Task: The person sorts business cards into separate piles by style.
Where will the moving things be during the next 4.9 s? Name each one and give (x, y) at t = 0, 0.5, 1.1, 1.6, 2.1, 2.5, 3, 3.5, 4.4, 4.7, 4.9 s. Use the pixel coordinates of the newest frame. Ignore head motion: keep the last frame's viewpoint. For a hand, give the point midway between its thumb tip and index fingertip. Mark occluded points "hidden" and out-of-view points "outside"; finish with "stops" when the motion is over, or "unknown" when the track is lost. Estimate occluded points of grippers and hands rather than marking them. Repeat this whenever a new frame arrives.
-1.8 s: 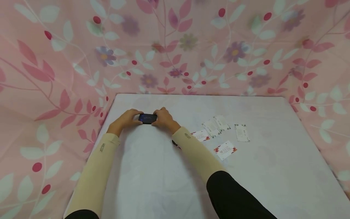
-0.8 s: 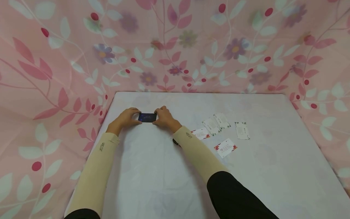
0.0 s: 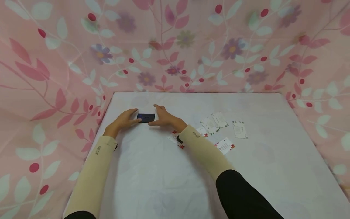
left hand: (137, 114) (142, 111) (151, 121) (146, 121) (152, 119) (160, 121) (172, 133) (174, 137) stops
right hand: (149, 114) (175, 112) (235, 122) unknown

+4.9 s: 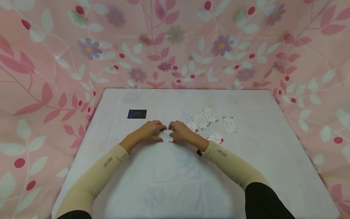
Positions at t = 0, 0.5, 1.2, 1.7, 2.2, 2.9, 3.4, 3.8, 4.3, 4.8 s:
white card with red flowers: (167, 135) (166, 133) (163, 127) (162, 115) stops
left hand: (164, 135) (162, 133) (159, 129) (158, 117) (157, 116) (157, 117) (157, 117) (157, 116) (165, 111) (157, 116)
right hand: (168, 133) (167, 129) (165, 128) (164, 117) (165, 115) (166, 115) (166, 115) (166, 115) (171, 110) (211, 113)

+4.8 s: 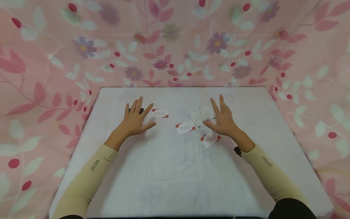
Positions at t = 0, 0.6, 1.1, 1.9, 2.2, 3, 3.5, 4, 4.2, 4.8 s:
left hand: (153, 115) (150, 120) (160, 126) (180, 127) (181, 131) (179, 129) (179, 130) (179, 130) (179, 129) (175, 127)
right hand: (207, 111) (237, 118) (239, 123) (208, 121) (192, 124) (187, 127) (186, 129) (185, 129) (185, 128) (182, 128)

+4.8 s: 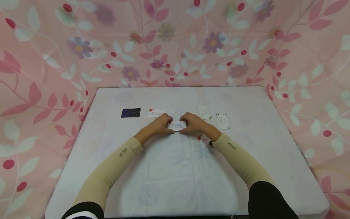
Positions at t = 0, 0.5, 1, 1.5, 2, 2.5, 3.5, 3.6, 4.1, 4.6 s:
white card with red flowers: (177, 125) (168, 122) (160, 113) (158, 113) stops
left hand: (172, 127) (163, 123) (154, 115) (151, 114) (151, 115) (151, 115) (152, 114) (152, 115) (152, 111) (135, 111)
right hand: (178, 127) (171, 123) (162, 115) stops

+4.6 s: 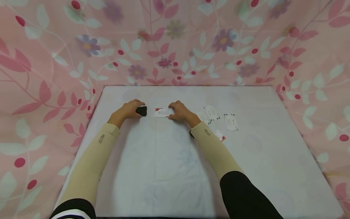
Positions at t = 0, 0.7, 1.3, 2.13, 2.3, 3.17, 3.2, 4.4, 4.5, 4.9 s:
white card with red flowers: (220, 136) (220, 136) (220, 136) (220, 136) (220, 136) (220, 136) (220, 136) (216, 139) (215, 139) (213, 141)
left hand: (142, 110) (144, 112) (164, 111) (170, 122) (172, 122) (189, 125) (189, 125) (207, 143) (207, 142) (206, 141)

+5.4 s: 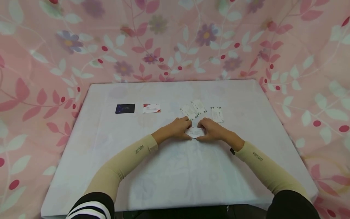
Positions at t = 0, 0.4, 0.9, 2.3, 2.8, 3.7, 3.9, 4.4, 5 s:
white card with red flowers: (195, 132) (194, 132) (193, 131) (158, 114) (152, 108) stops
left hand: (190, 134) (189, 134) (188, 133) (152, 116) (146, 109) stops
right hand: (197, 134) (196, 135) (195, 134) (160, 115) (155, 109) stops

